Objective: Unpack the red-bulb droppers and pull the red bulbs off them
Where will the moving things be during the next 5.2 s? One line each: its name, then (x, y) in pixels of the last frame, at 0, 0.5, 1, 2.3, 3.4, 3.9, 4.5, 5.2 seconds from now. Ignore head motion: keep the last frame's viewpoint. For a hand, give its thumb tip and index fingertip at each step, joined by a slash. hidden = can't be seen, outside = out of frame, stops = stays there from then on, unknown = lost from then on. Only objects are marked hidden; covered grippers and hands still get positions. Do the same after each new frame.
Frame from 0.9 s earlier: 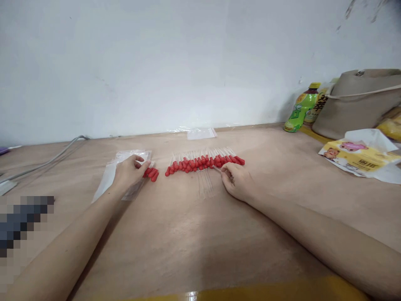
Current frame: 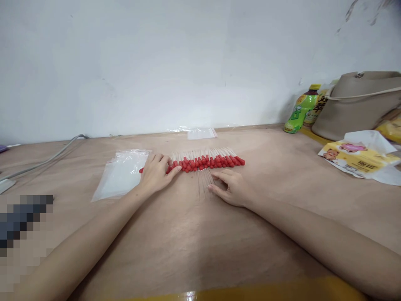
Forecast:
red dropper bulb: hidden hidden (193, 184) (200, 193) (145, 164) hidden hidden hidden
clear glass dropper tube: hidden hidden (207, 185) (206, 193) (219, 170) hidden hidden hidden
red dropper bulb: hidden hidden hidden (168, 172) (168, 172) (168, 172) (163, 162) (199, 189)
clear glass dropper tube: hidden hidden hidden (172, 160) (172, 160) (172, 160) (169, 151) (211, 188)
left hand: (180, 167)/(172, 167) (171, 159)/(168, 165) (188, 187)/(188, 184) (200, 195)/(203, 194) (151, 164)/(150, 161) (165, 169)/(161, 170) (162, 167)/(159, 168) (191, 190)/(195, 186)
right hand: (210, 187)/(211, 179) (215, 179)/(213, 174) (213, 189)/(209, 175) (212, 195)/(208, 196) (227, 173)/(222, 170) (223, 180)/(216, 175) (220, 182)/(216, 172) (215, 189)/(213, 187)

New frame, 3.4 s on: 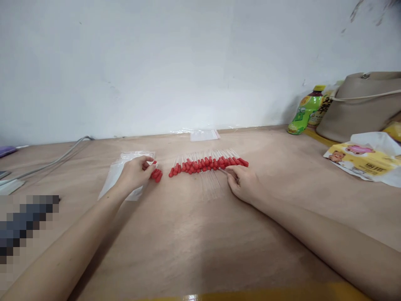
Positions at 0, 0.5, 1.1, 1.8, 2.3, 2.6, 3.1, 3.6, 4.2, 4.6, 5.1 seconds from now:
red dropper bulb: (172, 173) (172, 173) (167, 163) (203, 190) (205, 193) (207, 195) (206, 196) (205, 197) (147, 158) (144, 167) hidden
clear glass dropper tube: (175, 161) (175, 161) (173, 152) (214, 189) (211, 193) (211, 194) (211, 196) (212, 197) (221, 174) (222, 174) hidden
left hand: (155, 165)/(154, 162) (169, 170)/(164, 171) (166, 168)/(163, 169) (195, 192)/(198, 187) (206, 195)/(209, 191) (207, 197)/(211, 190) (206, 197)/(210, 193) (205, 200)/(209, 196) (152, 158)/(154, 156) (155, 165)/(152, 166) (175, 166)/(172, 165)
right hand: (231, 174)/(226, 171) (226, 182)/(220, 176) (224, 183)/(220, 173) (219, 190)/(217, 188) (214, 196)/(209, 189) (216, 196)/(209, 192) (219, 196)/(213, 196) (221, 199)/(214, 197) (229, 177)/(224, 174) (229, 177)/(223, 174) (221, 184)/(218, 179)

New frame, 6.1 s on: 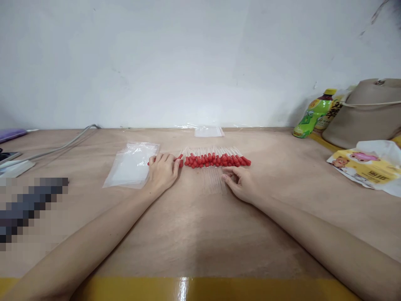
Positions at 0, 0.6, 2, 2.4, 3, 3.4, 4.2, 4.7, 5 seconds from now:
red dropper bulb: (180, 157) (198, 180) hidden (205, 193) (166, 164) (143, 146) (152, 159) hidden hidden
clear glass dropper tube: (187, 148) (214, 175) (211, 192) (213, 194) (218, 191) (227, 169) (224, 178) hidden hidden
clear glass dropper tube: hidden hidden (180, 154) (180, 154) (180, 154) (180, 154) (180, 154) (185, 153) (189, 152)
left hand: (179, 160)/(176, 163) (192, 183)/(196, 180) (207, 193)/(209, 192) (206, 195)/(209, 194) (195, 185)/(199, 186) (143, 147)/(148, 142) (159, 152)/(157, 153) (178, 164)/(172, 165) (181, 166)/(178, 165)
right hand: (225, 176)/(222, 170) (222, 181)/(220, 165) (218, 194)/(214, 193) (222, 197)/(216, 196) (229, 193)/(221, 191) (233, 173)/(229, 170) (224, 184)/(224, 177) (221, 185)/(223, 175) (226, 179)/(228, 161)

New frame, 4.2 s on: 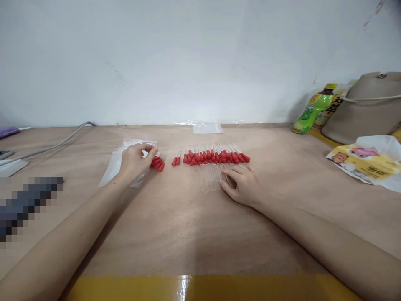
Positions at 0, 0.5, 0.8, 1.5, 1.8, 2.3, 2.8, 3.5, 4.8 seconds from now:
red dropper bulb: (174, 161) (174, 161) (179, 159) (198, 185) (200, 186) (203, 188) (206, 190) (150, 146) hidden
clear glass dropper tube: (179, 151) (184, 150) (187, 149) (212, 185) (211, 185) (211, 185) (212, 190) (230, 165) hidden
left hand: (156, 150)/(155, 151) (176, 162)/(170, 162) (179, 164)/(176, 163) (202, 189)/(205, 178) (206, 188)/(207, 185) (209, 189)/(210, 186) (207, 193)/(208, 192) (153, 148)/(156, 144) (182, 161)/(174, 160)
right hand: (222, 181)/(223, 175) (220, 183)/(222, 172) (225, 176)/(227, 158) (219, 185)/(216, 184) (216, 188)/(213, 182) (215, 188)/(211, 185) (218, 192)/(214, 192) (237, 171)/(234, 167) (225, 179)/(225, 173)

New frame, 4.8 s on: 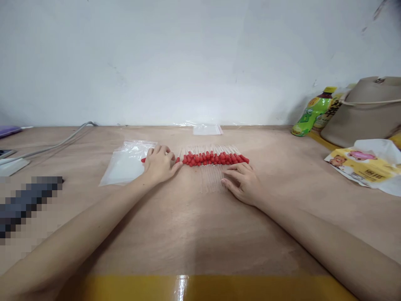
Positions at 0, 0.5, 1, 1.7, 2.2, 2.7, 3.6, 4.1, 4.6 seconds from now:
red dropper bulb: (178, 160) (180, 167) (197, 183) (198, 190) (171, 167) (162, 161) hidden hidden hidden
clear glass dropper tube: hidden (192, 158) (209, 184) (204, 190) (222, 171) (228, 170) hidden hidden hidden
red dropper bulb: hidden hidden hidden hidden hidden hidden hidden (183, 157) (187, 177)
clear glass dropper tube: hidden hidden hidden hidden hidden hidden hidden (189, 149) (203, 172)
left hand: (181, 162)/(174, 161) (180, 168)/(179, 166) (196, 188)/(198, 180) (199, 194)/(202, 191) (172, 170)/(175, 165) (170, 162)/(165, 162) (190, 160)/(182, 160) (184, 157)/(181, 161) (183, 179)/(182, 179)
right hand: (224, 181)/(224, 175) (227, 176)/(227, 157) (215, 186)/(211, 184) (211, 193)/(204, 192) (232, 174)/(227, 171) (234, 172)/(232, 172) (222, 183)/(224, 176) (222, 183)/(224, 173) (223, 181)/(219, 164)

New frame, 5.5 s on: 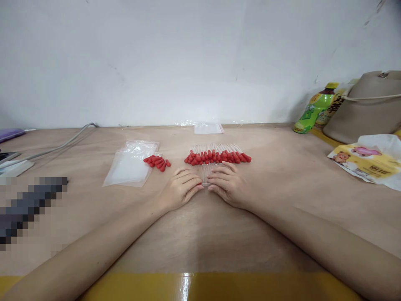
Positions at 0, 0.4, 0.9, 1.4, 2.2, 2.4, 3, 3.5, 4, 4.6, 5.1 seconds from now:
red dropper bulb: (198, 185) (202, 189) (201, 190) (198, 190) (167, 164) hidden hidden hidden hidden hidden hidden
clear glass dropper tube: (206, 185) (207, 189) (208, 190) (208, 190) (205, 169) (201, 174) hidden hidden hidden hidden hidden
red-bulb glass dropper: hidden hidden hidden hidden hidden hidden hidden (190, 153) (182, 145) (199, 182) (203, 184)
left hand: (201, 188)/(203, 185) (201, 190)/(203, 189) (200, 191)/(202, 192) (199, 192)/(202, 191) (165, 160)/(167, 161) (169, 164)/(171, 165) (181, 165)/(181, 164) (193, 149)/(190, 155) (182, 144)/(182, 151) (193, 186)/(193, 183) (199, 188)/(203, 183)
right hand: (210, 187)/(207, 184) (212, 191)/(209, 191) (215, 194)/(212, 192) (219, 193)/(212, 189) (206, 169)/(203, 170) (200, 173)/(200, 176) (189, 193)/(198, 177) (190, 194)/(198, 176) (219, 183)/(218, 175) (209, 189)/(205, 181) (210, 186)/(208, 183)

